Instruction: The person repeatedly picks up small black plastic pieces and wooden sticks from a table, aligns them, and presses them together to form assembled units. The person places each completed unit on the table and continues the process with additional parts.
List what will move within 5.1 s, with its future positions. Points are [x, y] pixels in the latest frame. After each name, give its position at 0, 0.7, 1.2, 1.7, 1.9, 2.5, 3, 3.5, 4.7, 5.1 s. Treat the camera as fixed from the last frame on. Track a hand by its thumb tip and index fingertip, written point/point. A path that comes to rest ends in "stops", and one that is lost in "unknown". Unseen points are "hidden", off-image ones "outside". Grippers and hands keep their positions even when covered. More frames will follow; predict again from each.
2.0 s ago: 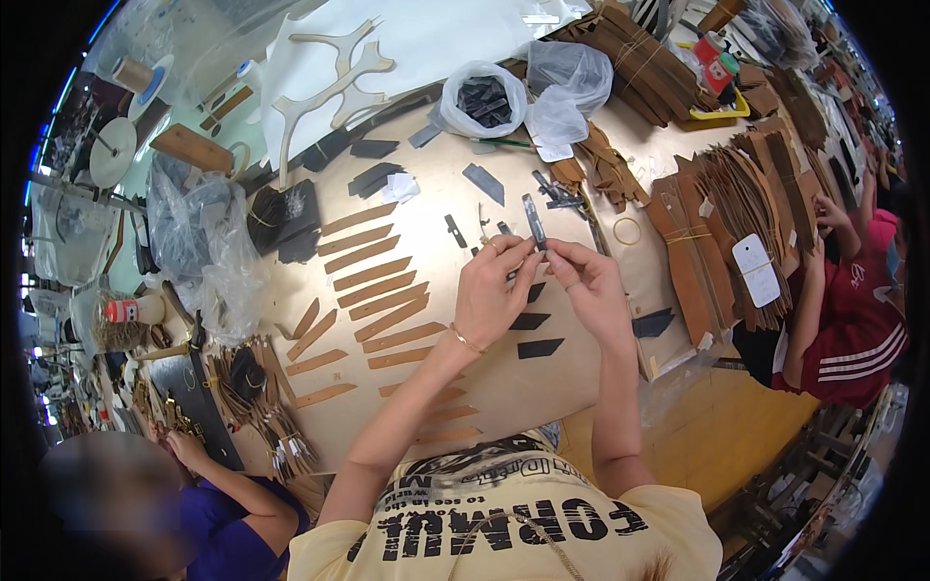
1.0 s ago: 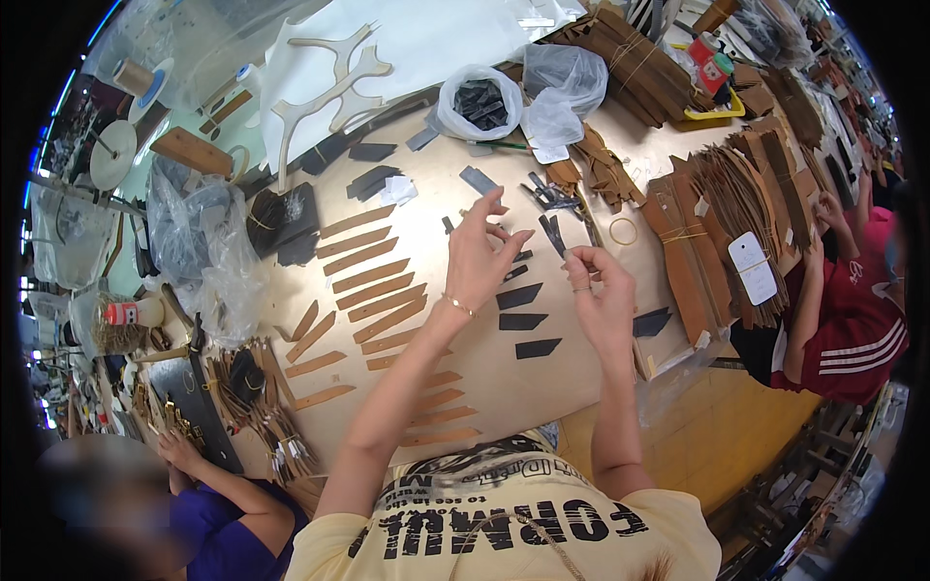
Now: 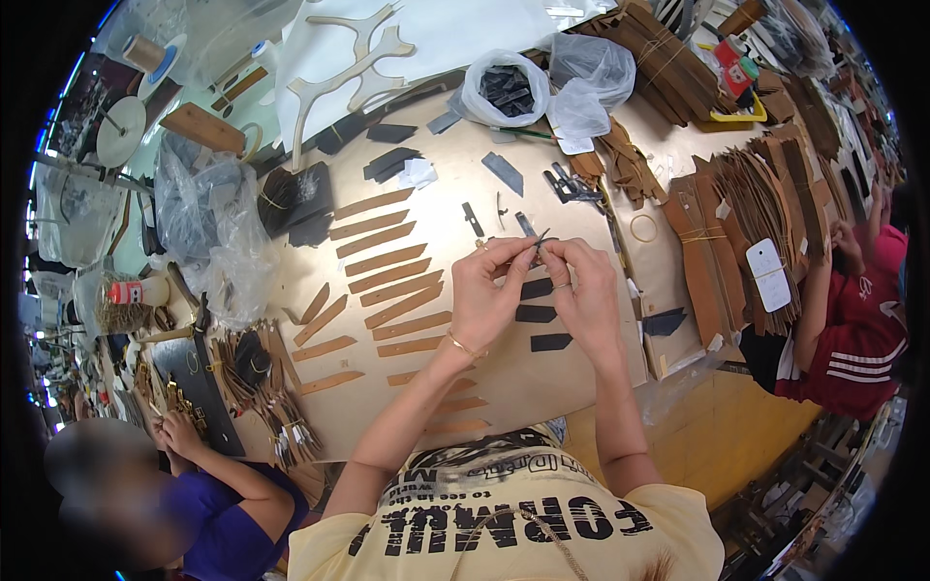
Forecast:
black slotted plastic strip: [539, 244] [497, 208] [532, 223] [503, 211] [533, 222] [536, 230] [538, 226] [484, 199] [489, 205] [532, 225]
left hand: [529, 251]/[534, 238] [481, 219]/[485, 208] [519, 247]/[525, 228] [489, 226]/[494, 212] [518, 242]/[524, 225] [525, 243]/[529, 228] [525, 245]/[530, 228] [469, 214]/[474, 204] [466, 214]/[471, 203] [519, 241]/[523, 222]
right hand: [547, 255]/[546, 249] [570, 241]/[577, 233] [537, 249]/[538, 239] [562, 243]/[567, 238] [535, 249]/[536, 242] [540, 251]/[540, 242] [541, 251]/[542, 244] [571, 236]/[577, 235] [561, 237]/[562, 235] [534, 243]/[534, 235]

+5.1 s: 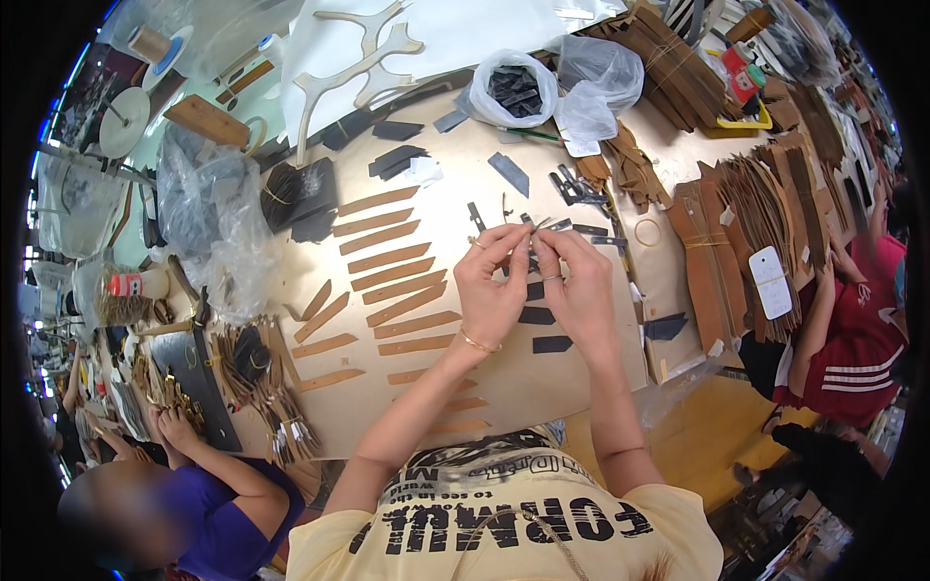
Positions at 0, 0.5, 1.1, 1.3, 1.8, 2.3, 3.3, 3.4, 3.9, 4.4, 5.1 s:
black slotted plastic strip: [538, 227] [549, 228] [544, 229] [571, 217] [558, 245] [523, 323] [441, 440] [435, 434] [435, 426] stops
black plastic strip: hidden hidden [507, 212] [484, 194] [540, 196] stops
left hand: [524, 242]/[529, 223] [529, 248]/[536, 230] [487, 216]/[492, 206] [464, 203]/[468, 194] [529, 249]/[533, 196] [504, 338]/[509, 322] [430, 445]/[429, 443] [425, 437]/[422, 433] [423, 430]/[419, 428] [423, 429]/[419, 427] [416, 432]/[409, 421]
right hand: [539, 245]/[540, 236] [545, 246]/[546, 239] [563, 246]/[565, 241] [582, 235]/[582, 231] [572, 258]/[567, 255] [558, 336]/[549, 333] [456, 442]/[451, 429] [451, 434]/[448, 412] [451, 426]/[458, 405] [450, 426]/[460, 412] [450, 427]/[460, 415]

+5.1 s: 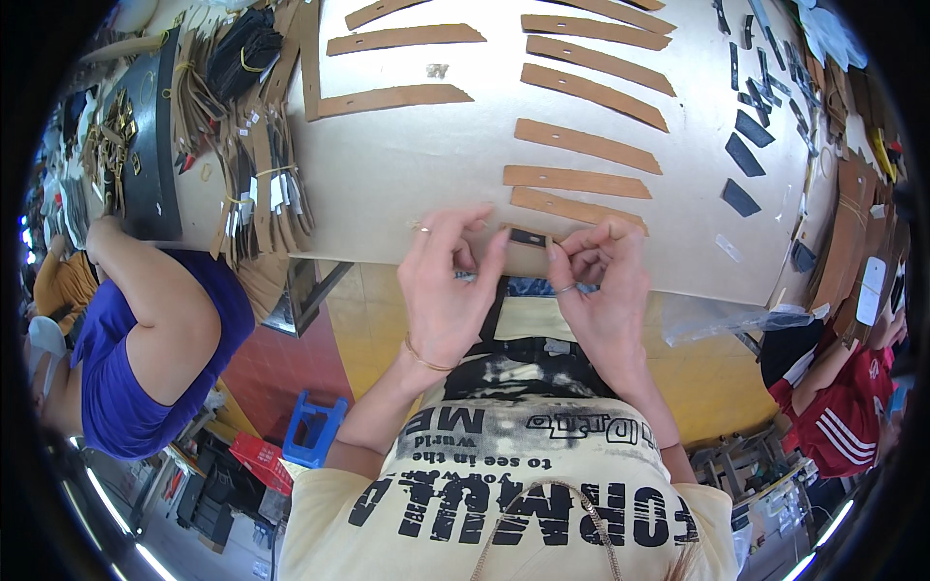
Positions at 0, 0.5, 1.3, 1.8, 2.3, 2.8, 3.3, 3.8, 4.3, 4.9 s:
black slotted plastic strip: [527, 238] [541, 240] [557, 248] stops
black slotted plastic strip: [754, 102] [754, 102] [754, 102] [746, 103] [701, 198] [543, 240] [549, 210] [547, 209] [540, 205] [549, 207]
left hand: [492, 242]/[491, 220] [467, 269]/[512, 227] [506, 272]/[522, 242] [538, 275]/[555, 244] [599, 274]/[610, 175] [530, 247]/[530, 237] [526, 215]/[520, 213] [524, 216]/[519, 214] [509, 216]/[518, 191] [480, 238]/[520, 206]
right hand: [551, 252]/[585, 237] [511, 293]/[534, 239] [737, 204]/[744, 190] [762, 132]/[764, 96] [718, 230]/[753, 151] [578, 248]/[592, 170] [572, 222]/[601, 177] [572, 220]/[601, 181] [566, 218]/[598, 185] [563, 253]/[589, 213]

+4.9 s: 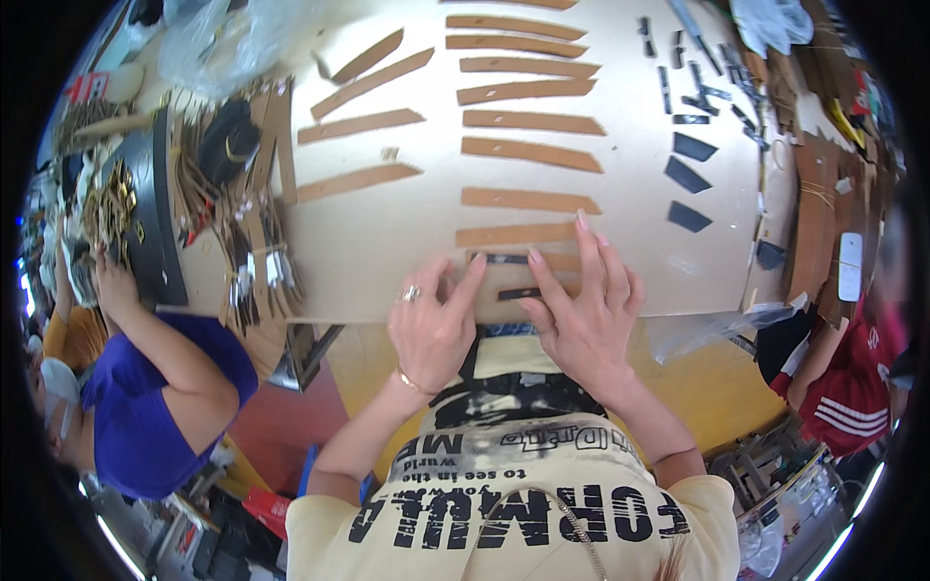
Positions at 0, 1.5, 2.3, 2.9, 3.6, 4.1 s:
black slotted plastic strip: [690, 119] [638, 200] [647, 205] [650, 221] [569, 216] [500, 265]
left hand: [451, 292]/[481, 260] [611, 220]/[647, 188] [627, 226]/[655, 192] [647, 222]/[656, 209] [515, 212]/[533, 195] [479, 280]/[473, 269]
right hand: [523, 297]/[544, 258] [662, 228]/[678, 186] [671, 226]/[664, 219] [675, 236]/[676, 229] [671, 216]/[679, 218] [521, 290]/[514, 276]

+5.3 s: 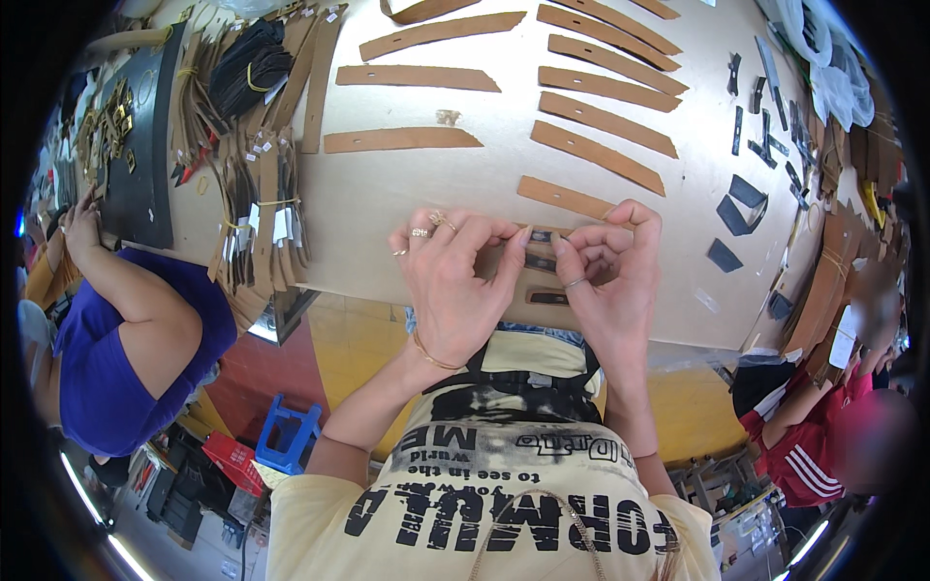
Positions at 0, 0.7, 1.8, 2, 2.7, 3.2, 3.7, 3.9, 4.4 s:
black slotted plastic strip: [737, 131] [737, 131] [607, 265] [565, 245] [560, 199] [560, 197] [573, 199] stops
left hand: [518, 235]/[507, 244] [460, 257]/[497, 238] [582, 257]/[587, 238] [538, 241]/[540, 230] [536, 200]/[531, 190] [536, 199]/[531, 189] [480, 225]/[532, 190] [471, 224]/[523, 191] [485, 198]/[518, 164]
right hand: [560, 244]/[603, 214] [559, 281]/[578, 243] [636, 278]/[677, 175] [585, 268]/[631, 172] [579, 208]/[623, 176] [576, 207]/[621, 184] [536, 233]/[551, 194] [584, 244]/[604, 206] [747, 217]/[798, 203]

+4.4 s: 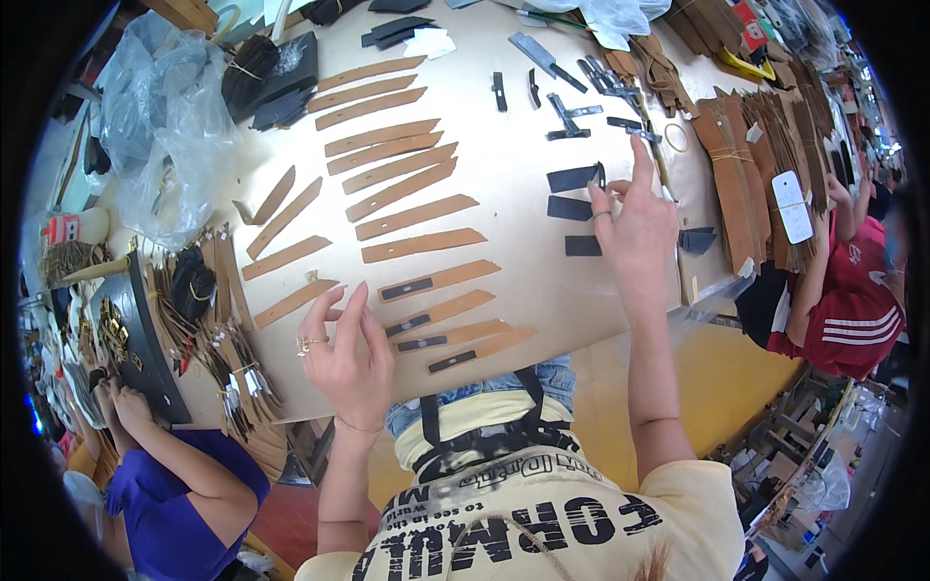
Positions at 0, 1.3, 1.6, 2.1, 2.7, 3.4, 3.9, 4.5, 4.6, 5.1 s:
black slotted plastic strip: [625, 123] [405, 254] [401, 252] [395, 250] stops
black slotted plastic strip: [568, 134] [568, 134] [568, 134] [568, 134] [568, 134] [568, 134] [551, 175] [484, 241] [489, 250] [462, 260]
left hand: [363, 316]/[363, 285] [391, 263]/[384, 261] [391, 262]/[383, 259] [393, 264]/[381, 256] [379, 300]/[389, 256] [390, 292]/[394, 262] [472, 285]/[472, 253] [464, 285]/[468, 261] [465, 289]/[468, 263] [463, 279]/[470, 259]
right hand: [601, 193]/[638, 142] [418, 248]/[421, 201] [422, 245]/[422, 204] [421, 243]/[423, 213] [412, 278]/[410, 246] [597, 154]/[600, 110] [582, 201]/[576, 176] [528, 271]/[513, 245] [518, 276]/[507, 242] [498, 267]/[483, 236]

